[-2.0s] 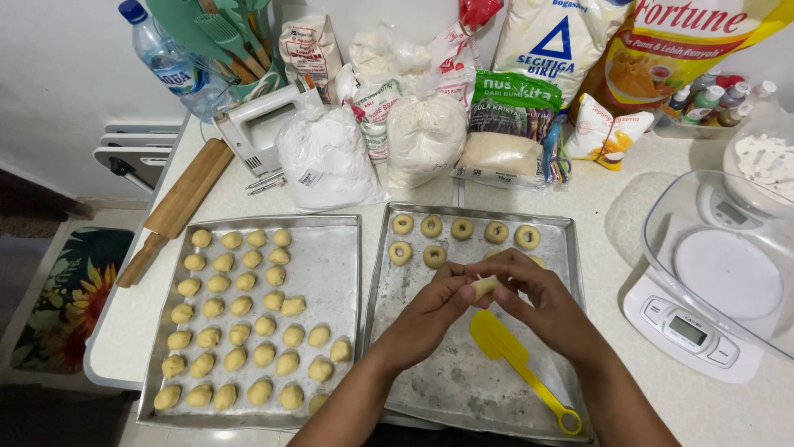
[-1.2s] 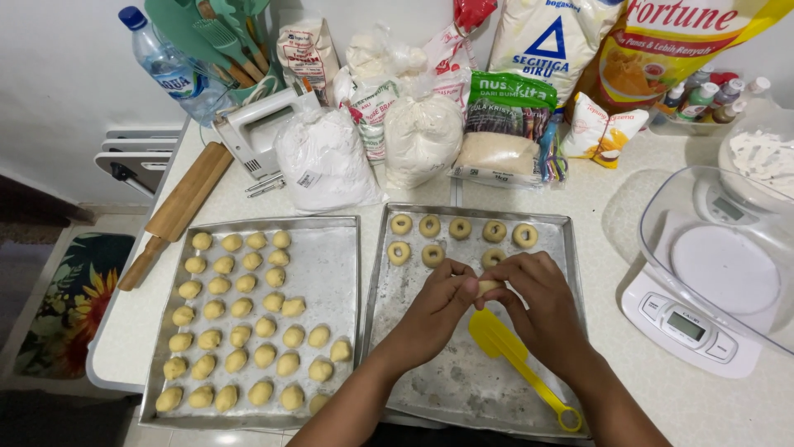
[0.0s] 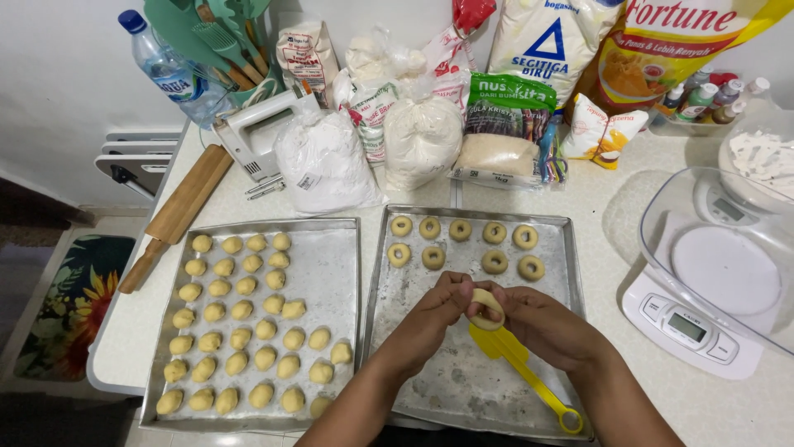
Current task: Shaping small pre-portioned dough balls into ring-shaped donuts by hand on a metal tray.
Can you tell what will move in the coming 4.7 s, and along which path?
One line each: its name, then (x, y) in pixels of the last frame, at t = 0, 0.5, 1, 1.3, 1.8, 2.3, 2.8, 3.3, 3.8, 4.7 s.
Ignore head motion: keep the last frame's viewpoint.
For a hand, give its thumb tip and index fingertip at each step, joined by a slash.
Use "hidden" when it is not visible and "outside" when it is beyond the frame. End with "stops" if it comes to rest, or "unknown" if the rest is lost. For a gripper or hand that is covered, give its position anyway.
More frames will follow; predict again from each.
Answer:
pale dough ring: (486, 309) (489, 311) (485, 298) (482, 304) (487, 300) (493, 295) (488, 288) (484, 293) (479, 294) (483, 288)
left hand: (470, 280)/(491, 303) (473, 287)/(500, 304) (474, 289)/(474, 319) (468, 277)/(484, 315) (472, 288)/(477, 315) (472, 300)/(488, 310) (459, 289)/(495, 289) (469, 282)/(482, 298) (479, 302)/(474, 314) (461, 290)/(464, 317)
right hand: (496, 293)/(473, 316) (495, 290)/(472, 320) (491, 293)/(470, 313) (493, 292)/(494, 325) (501, 285)/(480, 312) (507, 292)/(488, 303) (504, 297)/(477, 284) (486, 294)/(476, 279) (483, 294)/(466, 304) (504, 282)/(480, 292)

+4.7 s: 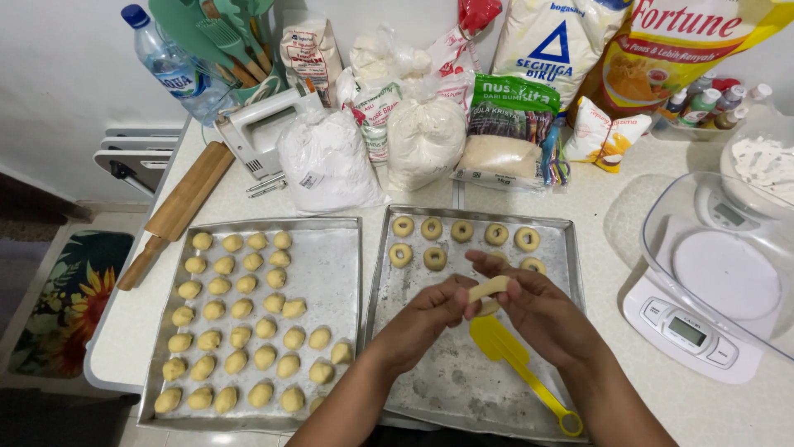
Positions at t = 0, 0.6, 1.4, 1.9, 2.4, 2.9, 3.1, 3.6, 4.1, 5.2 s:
pale dough ring: (489, 291) (490, 303) (475, 290) (479, 292) (480, 299) (472, 304) (477, 284) (472, 278) (471, 250) (460, 257)
left hand: (466, 292)/(469, 319) (476, 295)/(489, 323) (459, 278)/(456, 303) (459, 277)/(476, 309) (468, 282)/(477, 315) (461, 276)/(483, 301) (453, 274)/(474, 287) (443, 268)/(474, 281) (426, 271)/(419, 247) (401, 277)/(409, 270)
right hand: (510, 284)/(485, 294) (500, 280)/(472, 307) (493, 291)/(475, 306) (483, 295)/(479, 275) (480, 301)/(470, 287) (471, 294)/(460, 284) (486, 268)/(472, 257) (478, 282)/(470, 279) (472, 252)/(476, 238) (483, 256)/(469, 247)

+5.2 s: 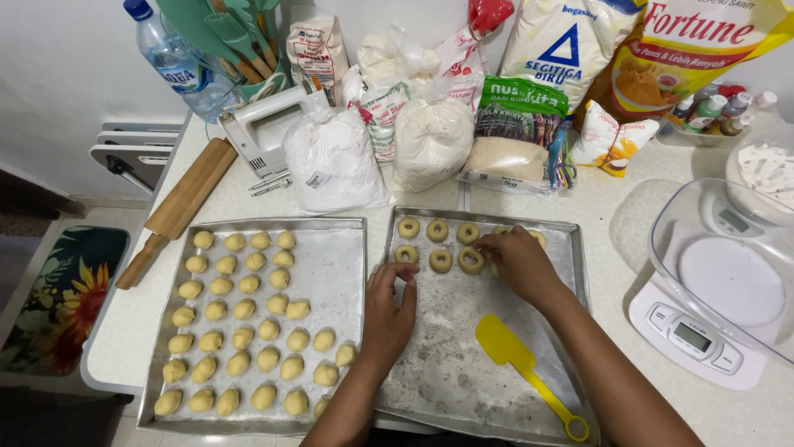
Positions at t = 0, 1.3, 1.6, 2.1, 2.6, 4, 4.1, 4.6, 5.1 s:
pale dough ring: (440, 261) (440, 267) (460, 274) (473, 284) (475, 286) (499, 295) (501, 295) (488, 287) (483, 294)
left hand: (411, 278)/(419, 272) (439, 287)/(421, 262) (465, 279)/(458, 277) (466, 280)/(479, 287) (462, 266)/(474, 287) (482, 288)/(494, 314) (480, 290)/(489, 318) (467, 280)/(472, 313) (458, 269)/(483, 294)
right hand: (492, 258)/(478, 249) (438, 272)/(437, 255) (458, 282)/(456, 271) (478, 295)/(468, 297) (495, 282)/(487, 308) (514, 286)/(490, 307) (523, 279)/(492, 309) (501, 268)/(492, 295) (483, 291)/(472, 283)

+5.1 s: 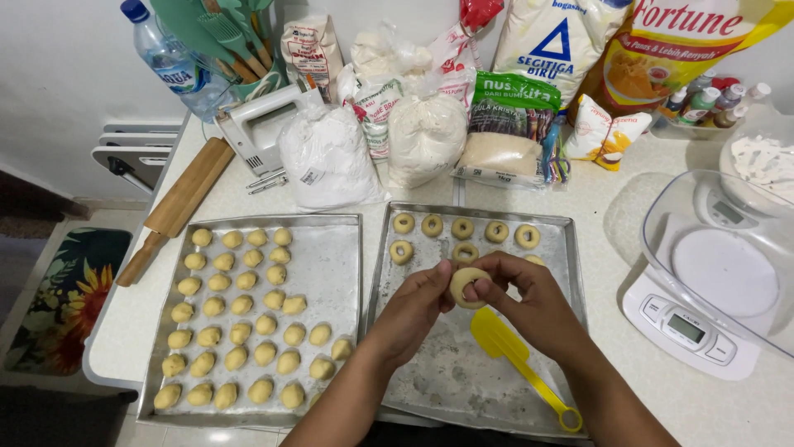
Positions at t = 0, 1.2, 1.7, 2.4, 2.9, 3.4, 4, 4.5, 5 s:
pale dough ring: (470, 287) (477, 285) (475, 291) (471, 271) (470, 285) (460, 291) (466, 292) (458, 285) (471, 306)
left hand: (446, 262)/(471, 287) (462, 265)/(465, 303) (458, 264)/(457, 300) (442, 255)/(456, 275) (464, 273)/(469, 313) (427, 255)/(470, 322) (447, 249)/(460, 292) (430, 247)/(439, 299) (477, 293)/(471, 323)
right hand: (470, 284)/(460, 276) (478, 279)/(472, 269) (468, 275)/(465, 303) (487, 265)/(465, 266) (464, 308)/(454, 292) (460, 298)/(449, 290) (461, 302)/(459, 321) (481, 273)/(478, 308) (459, 309)/(465, 317)

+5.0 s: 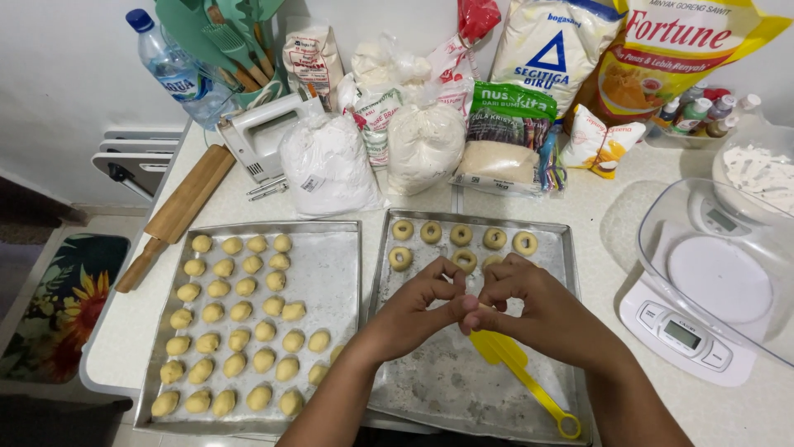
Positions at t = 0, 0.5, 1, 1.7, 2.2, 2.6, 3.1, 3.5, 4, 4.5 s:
pale dough ring: (470, 310) (458, 302) (474, 288) (463, 289) (465, 273) (460, 276) (453, 269) stops
left hand: (476, 297)/(471, 327) (441, 276)/(435, 313) (458, 285)/(465, 313) (451, 264)/(456, 294) (442, 266)/(465, 287) (437, 273)/(462, 296) (451, 272)/(450, 267) (447, 269)/(445, 279) (441, 267)/(457, 271) (436, 260)/(453, 283)
right hand: (458, 314)/(465, 321) (478, 300)/(478, 333) (472, 294)/(466, 269) (462, 277)/(456, 265) (479, 258)/(471, 246) (470, 273)/(462, 263) (455, 274)/(457, 255) (452, 269)/(445, 256) (454, 258)/(445, 255) (455, 256)/(442, 251)

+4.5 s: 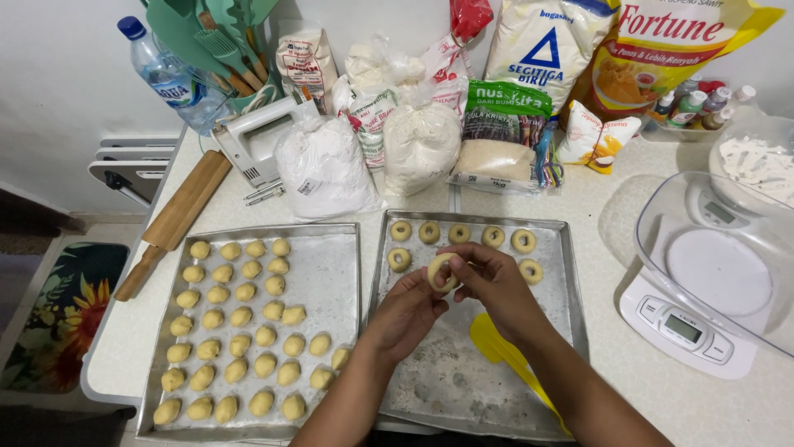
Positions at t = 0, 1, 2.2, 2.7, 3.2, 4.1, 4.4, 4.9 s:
pale dough ring: (444, 273) (425, 256) (418, 260) (422, 257) (427, 254) stops
pale dough ring: (398, 260) (398, 260) (398, 260) (392, 260) (437, 273) (451, 278) (464, 280) (459, 294)
left hand: (432, 260)/(449, 283) (374, 247)/(374, 240) (378, 261)/(382, 255) (384, 256)/(373, 243) (437, 265)/(443, 277) (444, 271)/(456, 277) (432, 262)/(461, 283) (455, 270)/(463, 301)
right hand: (451, 256)/(438, 251) (425, 251)/(426, 245) (421, 254)/(421, 249) (388, 271)/(394, 260) (435, 289)/(433, 286) (470, 279)/(457, 287) (485, 257)/(466, 281) (457, 281)/(460, 298)

